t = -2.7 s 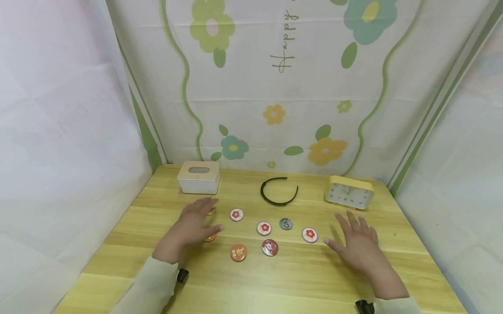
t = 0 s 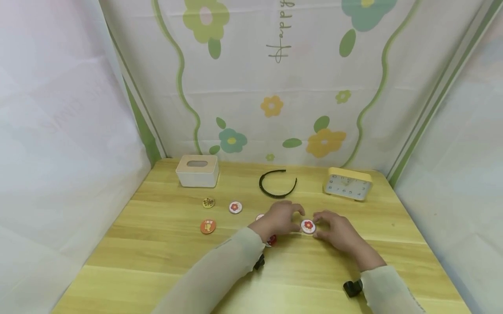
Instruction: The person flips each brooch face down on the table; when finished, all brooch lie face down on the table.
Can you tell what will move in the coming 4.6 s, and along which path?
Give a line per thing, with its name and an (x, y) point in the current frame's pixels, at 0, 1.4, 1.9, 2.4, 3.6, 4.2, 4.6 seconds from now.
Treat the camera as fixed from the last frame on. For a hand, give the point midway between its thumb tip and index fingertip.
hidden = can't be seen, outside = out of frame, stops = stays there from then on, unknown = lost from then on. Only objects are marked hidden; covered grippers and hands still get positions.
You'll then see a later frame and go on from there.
white brooch with red flower: (308, 227) (310, 227) (311, 223) (312, 226) (336, 235) (347, 238) (347, 238)
left hand: (304, 225) (307, 229) (310, 225) (310, 224) (332, 235) (344, 241) (344, 242)
right hand: (314, 230) (312, 231) (316, 225) (316, 228) (339, 237) (351, 240) (351, 241)

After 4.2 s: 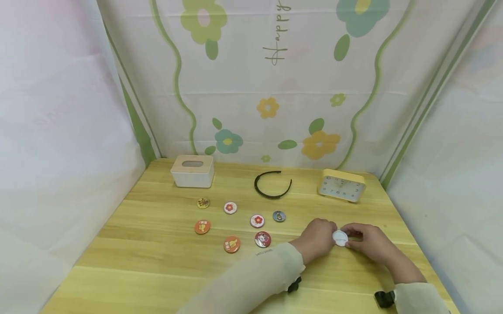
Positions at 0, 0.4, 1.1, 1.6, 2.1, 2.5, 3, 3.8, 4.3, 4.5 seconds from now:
blue-grey brooch: (279, 216) (279, 216) (279, 216) (279, 216) (279, 216) (285, 221) (310, 238) (314, 239) (314, 233) (314, 231)
left hand: (337, 241) (337, 242) (328, 233) (283, 212) (279, 218) (285, 224) (309, 242) (312, 244) (314, 238) (313, 235)
right hand: (344, 241) (344, 241) (344, 241) (344, 241) (344, 241) (343, 241) (343, 241) (318, 241) (320, 236) (319, 234)

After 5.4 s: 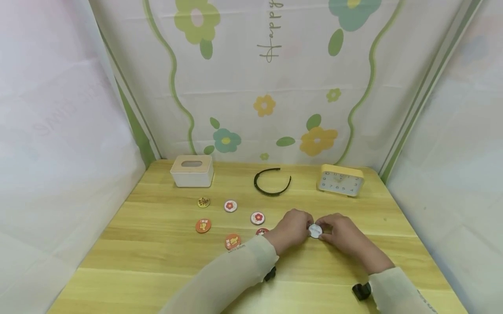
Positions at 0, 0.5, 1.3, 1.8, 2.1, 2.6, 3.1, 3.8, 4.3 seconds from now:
dark red brooch: (263, 234) (263, 234) (263, 234) (263, 234) (264, 236) (280, 234) (289, 229) stops
left hand: (312, 233) (312, 235) (297, 220) (263, 232) (263, 238) (277, 238) (287, 234) stops
right hand: (319, 232) (320, 233) (320, 234) (320, 234) (320, 234) (320, 234) (318, 233) (293, 234) (294, 230)

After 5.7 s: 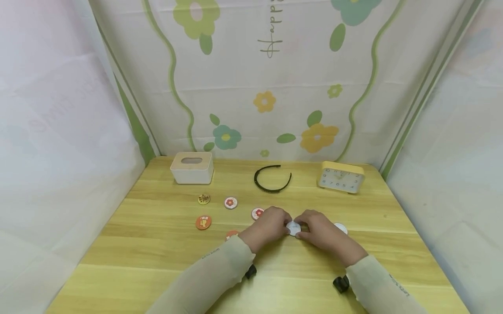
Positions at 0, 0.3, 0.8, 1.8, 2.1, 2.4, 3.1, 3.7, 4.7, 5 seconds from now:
white brooch with red flower: (258, 215) (258, 214) (259, 213) (269, 227) (269, 227) (269, 227) (270, 222) (271, 223) (271, 227) (271, 228)
left hand: (289, 234) (279, 219) (251, 219) (269, 229) (268, 230) (268, 230) (270, 226) (269, 219) (269, 230) (265, 225)
right hand: (295, 231) (296, 231) (296, 230) (290, 228) (275, 230) (269, 231) (272, 225) (274, 225) (273, 231) (273, 230)

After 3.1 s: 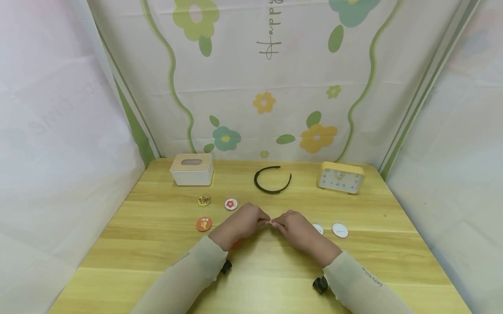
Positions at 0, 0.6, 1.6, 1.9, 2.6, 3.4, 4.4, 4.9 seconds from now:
orange brooch: (235, 242) (235, 242) (235, 242) (235, 242) (233, 239) (250, 225) (251, 226) (251, 220)
left hand: (270, 227) (270, 220) (269, 230) (266, 226) (232, 240) (246, 232) (250, 230) (249, 223)
right hand: (272, 226) (274, 226) (273, 231) (273, 231) (273, 231) (273, 232) (254, 230) (253, 224)

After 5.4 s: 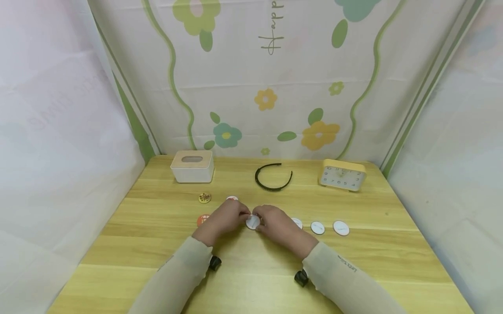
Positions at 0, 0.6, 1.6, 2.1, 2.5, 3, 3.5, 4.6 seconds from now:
white brooch with red flower: (232, 201) (232, 201) (232, 201) (233, 206) (234, 218) (233, 226) (232, 227) (234, 223)
left hand: (250, 220) (251, 228) (229, 201) (232, 208) (233, 220) (233, 230) (231, 230) (231, 226)
right hand: (254, 224) (255, 228) (255, 228) (255, 227) (255, 227) (255, 228) (245, 227) (236, 226)

